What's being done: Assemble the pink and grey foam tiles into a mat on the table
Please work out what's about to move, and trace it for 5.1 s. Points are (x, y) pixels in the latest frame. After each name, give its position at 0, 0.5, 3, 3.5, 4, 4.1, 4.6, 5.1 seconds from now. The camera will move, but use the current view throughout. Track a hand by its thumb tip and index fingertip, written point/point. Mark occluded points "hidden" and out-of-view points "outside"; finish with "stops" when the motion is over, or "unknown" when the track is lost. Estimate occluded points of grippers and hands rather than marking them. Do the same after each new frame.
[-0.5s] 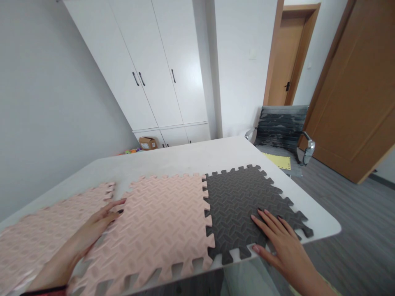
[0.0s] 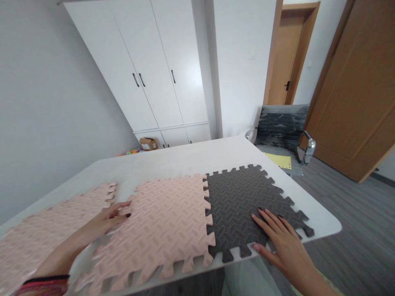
pink foam tile: (54, 227) (54, 227) (54, 227) (95, 184) (112, 167) (114, 164) (219, 156) (228, 156)
right hand: (256, 244)/(253, 217) (260, 245)/(256, 218) (261, 245)/(257, 219) (261, 245)/(257, 219) (264, 245)/(258, 221) (269, 245)/(261, 222) (294, 229)/(282, 212) (260, 169)/(258, 163)

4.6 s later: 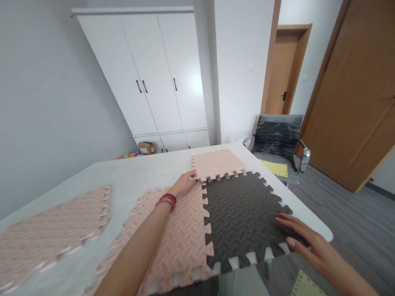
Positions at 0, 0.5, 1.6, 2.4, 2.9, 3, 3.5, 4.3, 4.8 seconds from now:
pink foam tile: (217, 163) (226, 163) stops
pink foam tile: (51, 230) (51, 230) (51, 230) (51, 230) (51, 230) (51, 230) (51, 230) (37, 240) (160, 159)
left hand: (200, 177)/(199, 174) (206, 179)/(205, 176) (230, 184)/(223, 176) (235, 184)/(227, 178) (237, 185)/(227, 178) (237, 185)/(227, 179) (228, 183)/(221, 176) (109, 224)/(97, 231) (137, 185)/(135, 185)
right hand: (288, 237)/(277, 220) (256, 177)/(254, 171) (250, 174)/(247, 169) (247, 175)/(245, 174) (237, 174)/(243, 170) stops

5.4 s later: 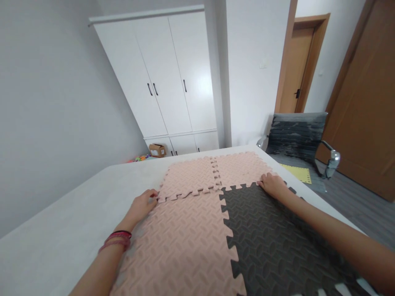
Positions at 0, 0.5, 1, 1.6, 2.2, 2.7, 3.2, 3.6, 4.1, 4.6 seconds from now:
left hand: (156, 199)/(157, 197) (155, 201)/(158, 197) (155, 202)/(158, 199) (157, 203)/(160, 198) (160, 200)/(160, 198) (159, 202)/(164, 199) stops
right hand: (257, 182)/(265, 180) (257, 182)/(264, 181) (257, 182)/(263, 180) (212, 192)/(216, 181) (216, 191)/(217, 186) (216, 190)/(216, 189) (217, 192)/(215, 189) (194, 197)/(191, 191) (174, 206)/(175, 199) (182, 207)/(185, 203)

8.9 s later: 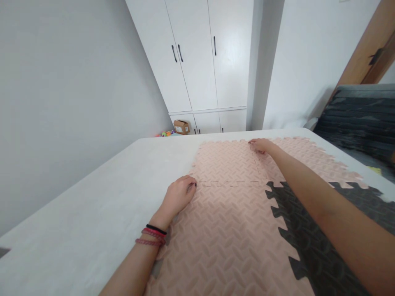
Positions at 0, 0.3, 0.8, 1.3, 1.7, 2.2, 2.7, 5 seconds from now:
right hand: (252, 144)/(250, 143) (254, 145)/(251, 143) (293, 146)/(288, 146) (334, 165)/(329, 163) (333, 162)/(329, 160) (294, 163)/(291, 153) (255, 171)/(256, 158) unknown

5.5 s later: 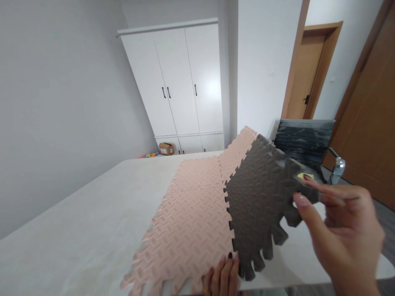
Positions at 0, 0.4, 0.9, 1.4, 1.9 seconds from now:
dark grey foam tile: (261, 200) (206, 179) (240, 193) (251, 192) (265, 189)
pink foam tile: (236, 152) (212, 144) (223, 146) (229, 146) (230, 146)
right hand: (296, 201)/(311, 191) (207, 213)/(203, 203) (240, 247)/(257, 211) (242, 246)/(241, 238) (261, 234)/(257, 237)

